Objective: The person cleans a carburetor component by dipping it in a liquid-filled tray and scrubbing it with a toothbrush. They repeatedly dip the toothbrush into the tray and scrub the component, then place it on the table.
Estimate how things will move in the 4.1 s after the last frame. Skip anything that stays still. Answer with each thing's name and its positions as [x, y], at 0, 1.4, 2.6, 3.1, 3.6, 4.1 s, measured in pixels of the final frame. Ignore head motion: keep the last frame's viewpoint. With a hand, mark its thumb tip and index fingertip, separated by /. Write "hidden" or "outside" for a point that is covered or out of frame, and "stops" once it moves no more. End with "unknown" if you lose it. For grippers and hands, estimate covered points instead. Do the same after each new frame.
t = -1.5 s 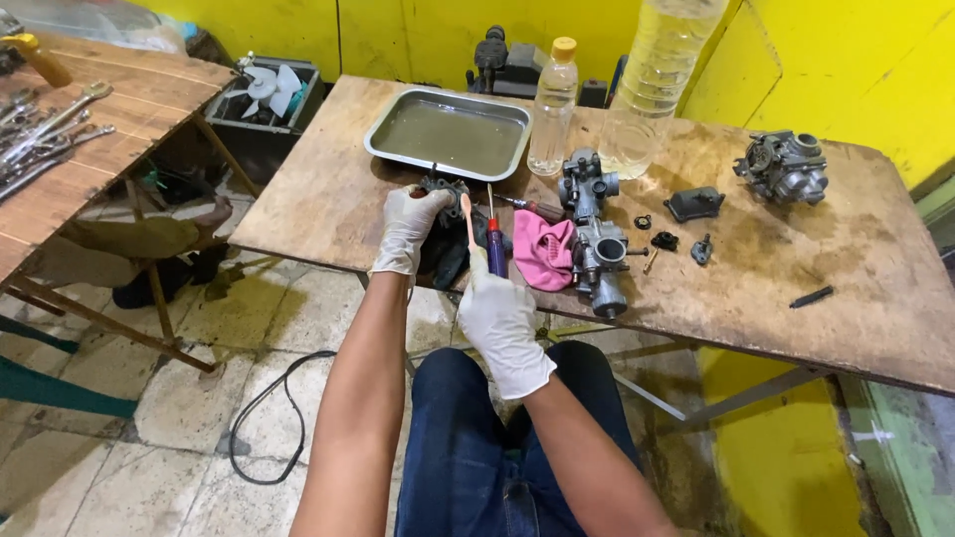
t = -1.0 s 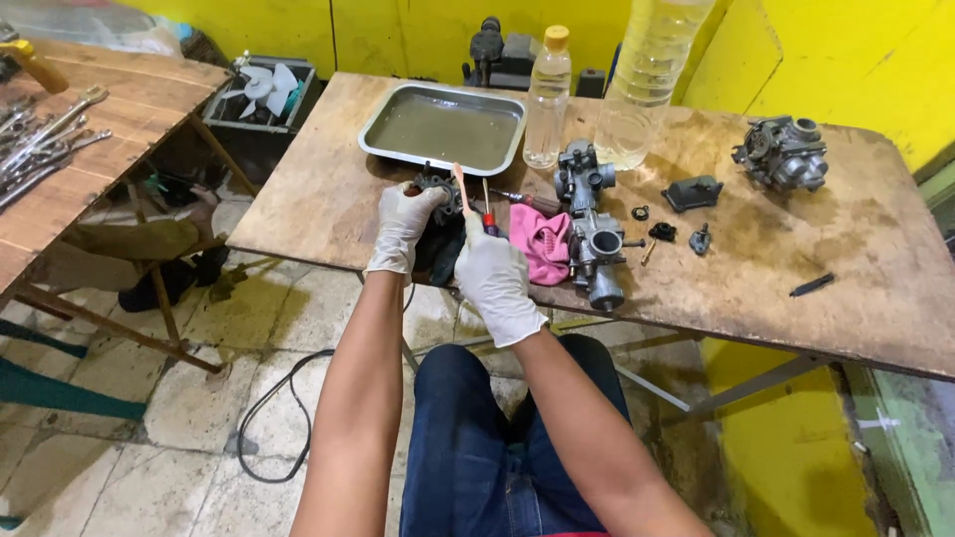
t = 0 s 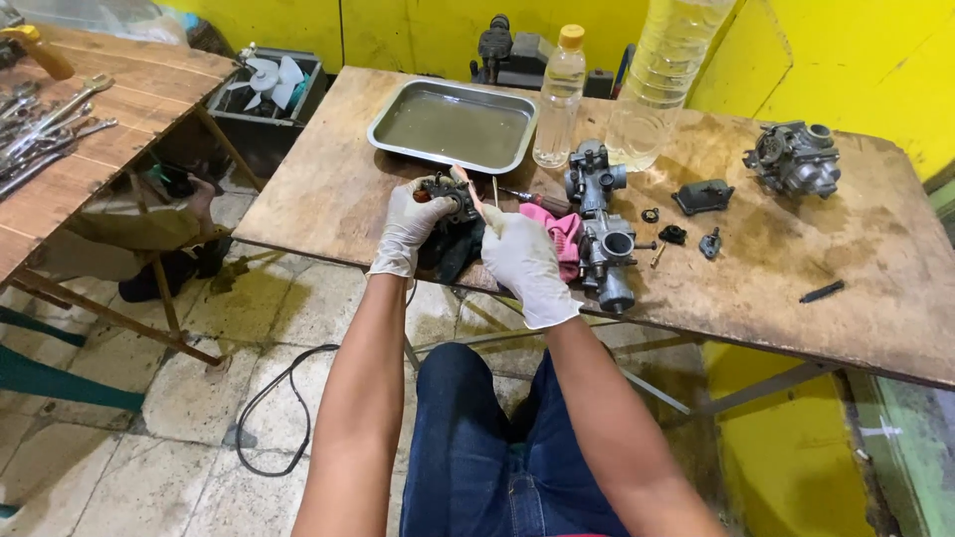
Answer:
pink toothbrush: [475, 197] [472, 213] [479, 221] [470, 204] [459, 220] [466, 220]
left hand: [456, 202]/[448, 184] [458, 221]/[450, 176] [461, 208]/[452, 179] [451, 177]/[447, 181] [438, 159]/[445, 187] [443, 161]/[441, 191]
right hand: [486, 227]/[477, 210] [492, 257]/[477, 224] [500, 277]/[490, 241] [487, 261]/[482, 227] [473, 278]/[468, 246] [469, 273]/[464, 237]

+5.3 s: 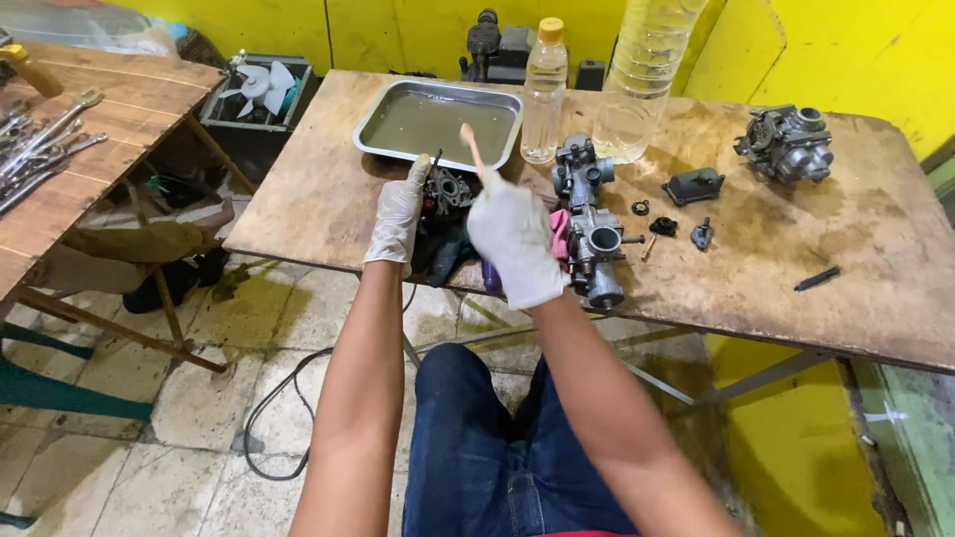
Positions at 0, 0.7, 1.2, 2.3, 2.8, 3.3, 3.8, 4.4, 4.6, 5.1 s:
pink toothbrush: [477, 158] [485, 154] [450, 201] [457, 211] [445, 181] [446, 182] [464, 230] [462, 201] [459, 213] [487, 220]
left hand: [444, 156]/[432, 195] [438, 159]/[426, 196] [432, 164]/[429, 193] [433, 157]/[424, 191] [428, 158]/[426, 193] [432, 169]/[428, 192] [430, 166]/[419, 189] stops
right hand: [467, 208]/[463, 190] [486, 181]/[476, 166] [465, 248]/[455, 216] [470, 262]/[461, 229] [462, 224]/[448, 193] [462, 224]/[446, 196] [478, 287]/[467, 245] [463, 245]/[461, 228] [468, 268]/[459, 232] [499, 274]/[494, 241]

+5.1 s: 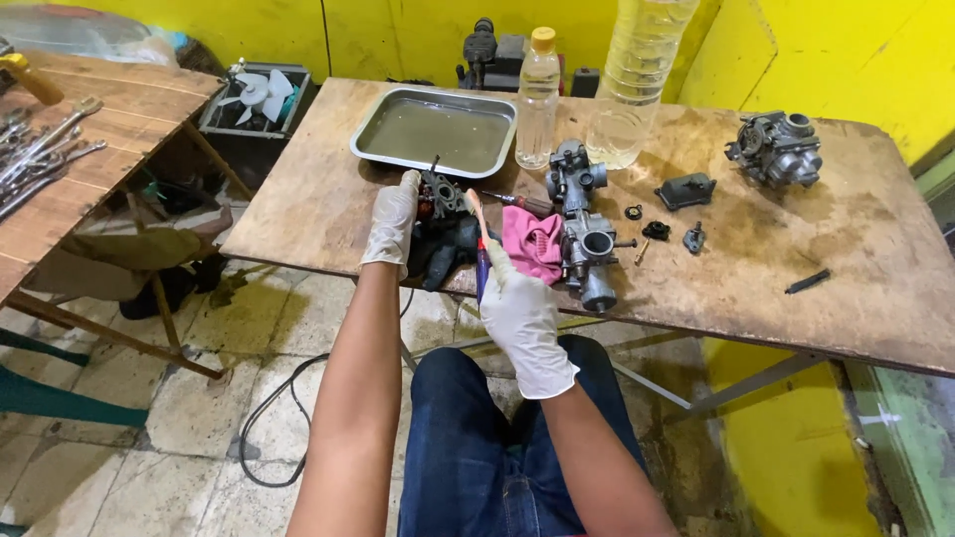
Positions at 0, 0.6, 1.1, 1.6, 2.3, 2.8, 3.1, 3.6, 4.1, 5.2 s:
pink toothbrush: [482, 224] [473, 216] [468, 205] [462, 198] [481, 216] [476, 225] [481, 218] [461, 231] [445, 231] [474, 222]
small carburetor body with brown floats: [439, 197] [438, 199] [438, 199] [439, 202] [442, 211] [433, 210] [433, 215] stops
left hand: [420, 169]/[413, 194] [426, 174]/[420, 192] [431, 171]/[428, 192] [431, 175]/[437, 196] [430, 187]/[433, 198] [447, 226]/[433, 195] [441, 236]/[431, 193] [446, 240]/[437, 185] [445, 247]/[438, 188] [453, 250]/[446, 190]
right hand: [493, 277]/[489, 244] [478, 244]/[470, 225] [472, 225]/[466, 215] [473, 230]/[465, 210] [496, 255]/[486, 230] [493, 268]/[483, 240] [502, 263]/[491, 235] [486, 280]/[469, 240] [462, 271]/[449, 243] [485, 265]/[474, 231]

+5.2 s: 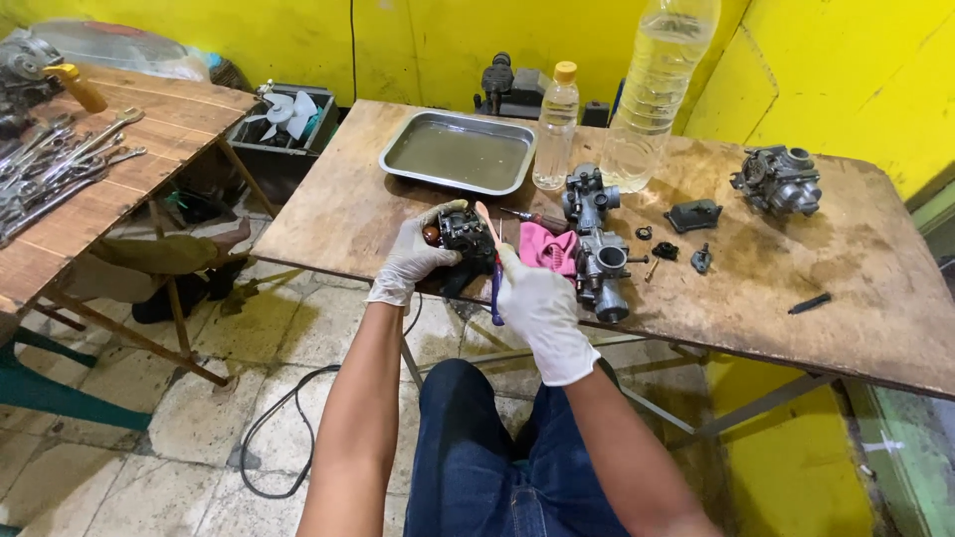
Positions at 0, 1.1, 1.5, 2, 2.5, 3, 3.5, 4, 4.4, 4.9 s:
pink toothbrush: [494, 236] [499, 249] [501, 250] [506, 169] [503, 172] [502, 219] [487, 241] [485, 242] [492, 239] [484, 243]
small carburetor body with brown floats: [455, 233] [453, 224] [457, 228] [458, 228] [459, 226] [456, 218] stops
left hand: [472, 261]/[468, 205] [466, 245]/[461, 207] [468, 252]/[461, 205] [469, 248]/[461, 207] [468, 246]/[461, 204] [468, 232]/[454, 214] stops
right hand: [503, 276]/[493, 244] [512, 294]/[501, 261] [505, 282]/[499, 259] [506, 195]/[501, 183] [500, 202]/[507, 189] [513, 260]/[499, 231] [485, 285]/[483, 250] [485, 296]/[482, 257] [491, 283]/[491, 248] [483, 293]/[481, 264]

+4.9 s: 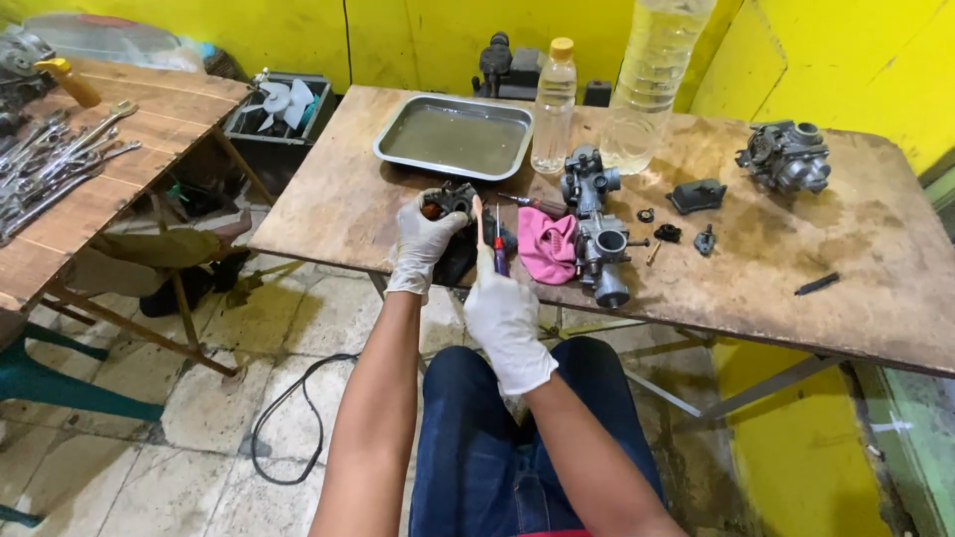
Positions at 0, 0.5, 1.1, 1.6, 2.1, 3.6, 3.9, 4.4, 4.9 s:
pink toothbrush: [480, 231] [477, 241] [477, 249] [492, 250] [483, 240] [494, 166] [475, 209] [462, 206] [471, 216]
left hand: [467, 214]/[453, 198] [466, 200]/[452, 198] [456, 196]/[442, 206] [449, 192]/[441, 198] [433, 185]/[421, 210] [413, 191]/[409, 221] stops
right hand: [481, 282]/[478, 252] [477, 291]/[481, 296] [490, 289]/[478, 264] [504, 282]/[494, 259] [487, 269]/[480, 247] [492, 184]/[496, 182] [477, 238]/[471, 222] [468, 231]/[459, 217] [476, 242]/[470, 224]

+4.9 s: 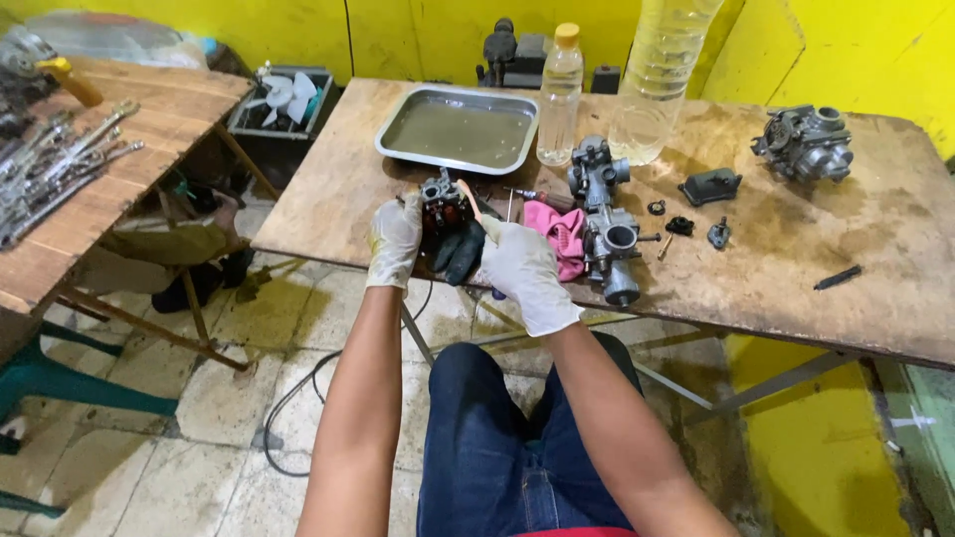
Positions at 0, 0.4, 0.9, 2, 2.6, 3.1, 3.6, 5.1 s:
pink toothbrush: [475, 207] [471, 217] [475, 216] [485, 245] [501, 153] [495, 217] [467, 225] [435, 240]
right hand: [480, 234]/[474, 215] [481, 250]/[472, 230] [483, 247]/[475, 230] [491, 270]/[480, 254] [491, 177]/[493, 166] [500, 252]/[493, 232] [463, 256]/[464, 234] [418, 280]/[415, 277]

